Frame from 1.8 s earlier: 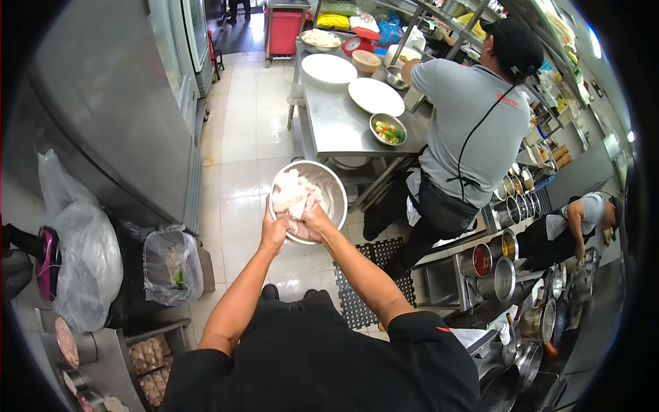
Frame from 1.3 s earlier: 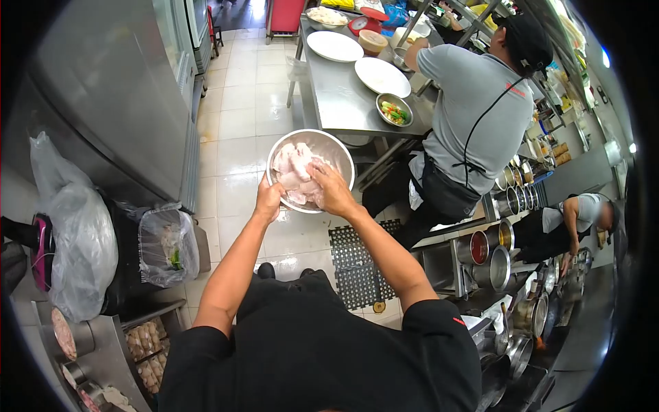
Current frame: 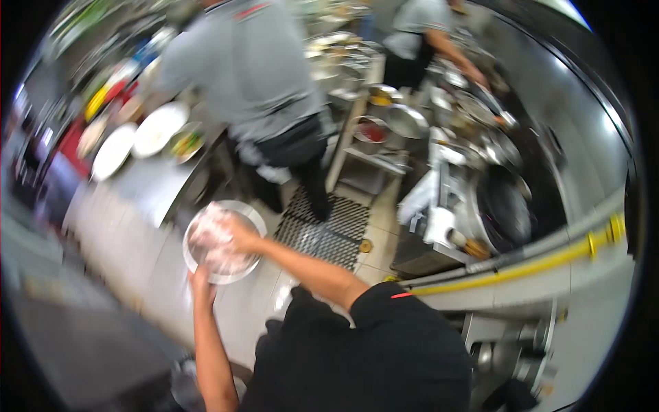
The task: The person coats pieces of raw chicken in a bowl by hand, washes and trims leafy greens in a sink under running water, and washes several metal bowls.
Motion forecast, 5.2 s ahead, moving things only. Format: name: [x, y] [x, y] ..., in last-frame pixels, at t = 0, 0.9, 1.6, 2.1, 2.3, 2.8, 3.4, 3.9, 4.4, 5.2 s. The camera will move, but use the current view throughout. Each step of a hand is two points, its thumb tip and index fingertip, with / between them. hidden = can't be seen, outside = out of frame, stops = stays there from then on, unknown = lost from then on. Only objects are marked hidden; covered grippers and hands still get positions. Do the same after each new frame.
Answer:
large steel mixing bowl: [224, 242] [207, 251] [211, 248] [206, 245] [205, 249] [214, 258] [192, 261] [180, 261] [202, 256] [188, 276]
raw chicken pieces: [217, 239] [219, 255] [204, 256] [195, 253] [199, 261] [209, 271] [187, 276] [183, 267] [197, 268] [183, 287]
left hand: [209, 264]/[204, 249] [198, 279]/[188, 261] [207, 277]/[191, 259] [205, 274]/[195, 263] [206, 278]/[195, 266] [208, 285]/[195, 270] [192, 293]/[174, 277] [176, 283]/[168, 278] [201, 286]/[183, 270] [191, 306]/[176, 291]
right hand: [214, 254]/[205, 224] [206, 252]/[208, 238] [210, 253]/[192, 242] [213, 262]/[196, 261] [212, 262]/[195, 253] [223, 293]/[187, 276] [203, 281]/[185, 288] [209, 277]/[180, 247] [215, 284]/[190, 254] [199, 291]/[175, 293]

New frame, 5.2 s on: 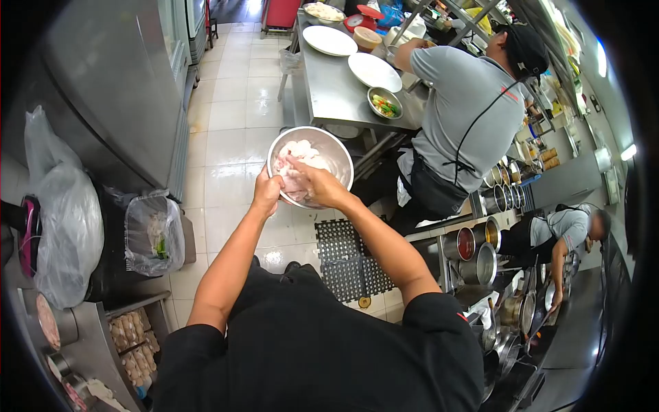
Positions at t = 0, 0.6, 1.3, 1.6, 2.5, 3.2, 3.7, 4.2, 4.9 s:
large steel mixing bowl: [310, 167] [310, 177] [308, 157] [308, 154] [323, 167] [286, 154] [290, 139] [311, 146] [376, 193]
raw chicken pieces: [302, 167] [302, 182] [299, 159] [300, 156] [319, 173] [282, 160] [276, 147] [299, 148] [367, 184]
left hand: [282, 182]/[284, 162] [290, 182]/[296, 158] [289, 181]/[293, 157] [286, 179]/[295, 163] [293, 184]/[300, 175] [288, 177]/[295, 163] [288, 173]/[296, 154] [291, 179]/[295, 160] [307, 193]/[318, 173]
right hand: [305, 184]/[291, 161] [307, 181]/[297, 153] [315, 181]/[310, 176] [313, 178]/[313, 149] [306, 185]/[301, 174] [298, 186]/[303, 167] [311, 190]/[312, 152] [313, 179]/[310, 168] [309, 193]/[335, 166]

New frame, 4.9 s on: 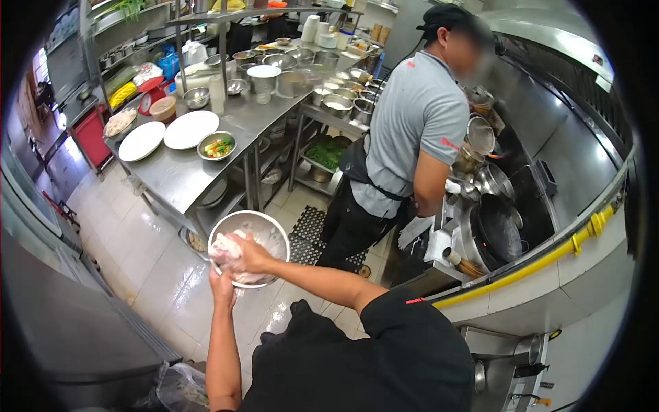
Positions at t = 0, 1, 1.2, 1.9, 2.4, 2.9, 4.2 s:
large steel mixing bowl: [249, 248] [286, 152] [279, 124] [270, 108] [294, 130] hidden hidden
raw chicken pieces: [235, 255] [283, 155] [278, 128] [270, 110] [291, 132] hidden hidden
left hand: [231, 272]/[223, 251] [256, 192]/[254, 180] [260, 164]/[259, 155] [263, 132]/[257, 129] [336, 309]/[338, 307] [474, 390]/[482, 383] outside
right hand: [232, 271]/[225, 236] [301, 196]/[299, 186] [325, 208]/[323, 201] [356, 333]/[353, 334] [415, 368]/[405, 369] outside outside

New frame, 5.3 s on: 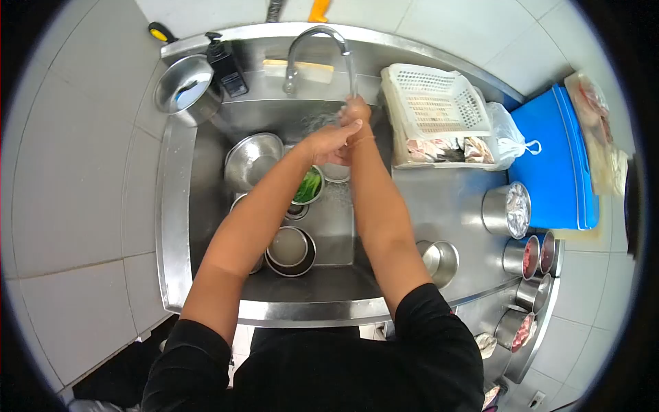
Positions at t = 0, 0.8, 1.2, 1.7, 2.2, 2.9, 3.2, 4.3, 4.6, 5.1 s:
chrome gooseneck faucet: [314, 36] [314, 36] [314, 36] [311, 44] [294, 61] stops
small empty steel pot: [438, 264] [438, 264] [438, 264] [438, 264] [438, 264] [438, 264] [432, 263] [319, 146] [289, 123] [314, 118]
left hand: [360, 121]/[354, 139] [352, 132]/[346, 116] [313, 130]/[315, 117] [346, 55]/[350, 56] [311, 97]/[315, 89] [315, 146]/[319, 145] [306, 146]/[312, 146] [323, 125]/[324, 116] [276, 112]/[285, 115] [293, 124]/[304, 131]
right hand: [350, 95]/[344, 98] [337, 106]/[335, 109] [324, 180]/[330, 184] [327, 132]/[323, 129] [310, 181]/[313, 181] [328, 192]/[334, 191] [406, 278]/[417, 270] [329, 126]/[331, 128] [293, 106]/[297, 106] [291, 128]/[296, 122]

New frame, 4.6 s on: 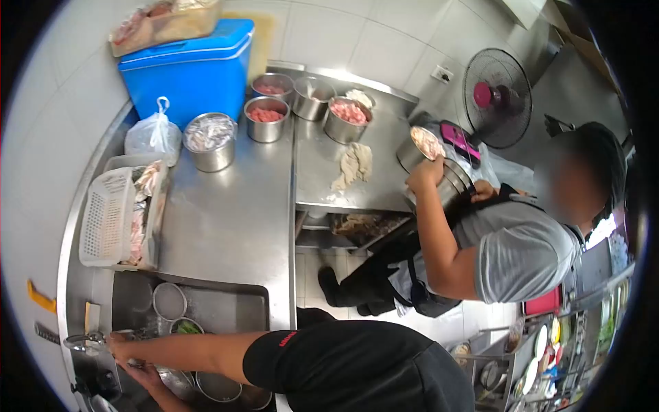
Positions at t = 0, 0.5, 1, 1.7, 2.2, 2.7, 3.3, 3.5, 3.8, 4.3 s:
small empty steel pot: [129, 350] [121, 334] [139, 335] [149, 331] [155, 335] [154, 336] [143, 352] [135, 344] [132, 339] [137, 351]
left hand: [121, 358]/[125, 350] [127, 350]/[133, 341] [126, 347]/[122, 338] [138, 348]/[137, 346] [143, 345]/[144, 345] [149, 347]/[150, 349] [132, 361]/[138, 353] [138, 360]/[143, 353] [131, 366]/[138, 360] [117, 358]/[119, 345]
right hand: [113, 348]/[114, 344] [127, 356]/[123, 351] [157, 338]/[150, 341] [162, 356]/[155, 353] [182, 343]/[175, 342] [152, 356]/[153, 356] [125, 351]/[126, 346] [141, 353]/[142, 350] [146, 354]/[145, 352] [118, 368]/[113, 352]

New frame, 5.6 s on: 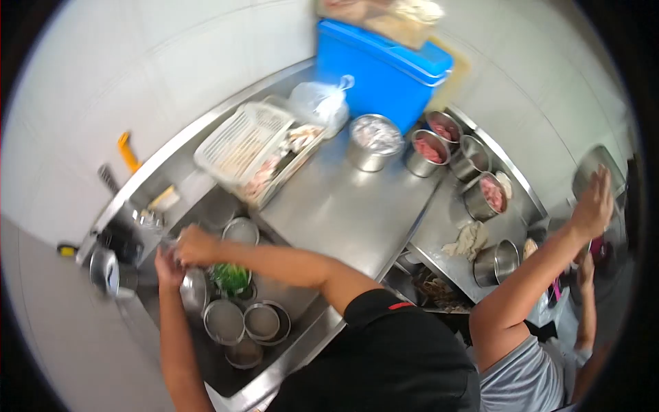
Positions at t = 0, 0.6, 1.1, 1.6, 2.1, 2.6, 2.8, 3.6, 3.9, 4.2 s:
small empty steel pot: [177, 252] [182, 247] [194, 256] [198, 249] [318, 195] [322, 203] stops
small steel bowl for greens: [232, 277] [232, 277] [232, 277] [232, 277] [232, 277] [232, 277] [229, 273] [233, 270] [242, 268] [234, 274]
left hand: [159, 245]/[179, 242] [161, 248]/[170, 240] [168, 257]/[183, 251] [166, 244]/[178, 236] [204, 231]/[207, 228] [216, 265]/[215, 261] [213, 292]/[215, 291] [225, 320]/[228, 317] [223, 325]/[226, 322] [215, 313]/[217, 310]
right hand: [185, 264]/[189, 258] [158, 253]/[166, 242] [180, 276]/[183, 269] [163, 238]/[173, 233] [313, 199]/[317, 198] [204, 249]/[208, 246] [224, 267]/[227, 260] [224, 264]/[233, 263] [239, 264]/[245, 261] [240, 261]/[243, 259]

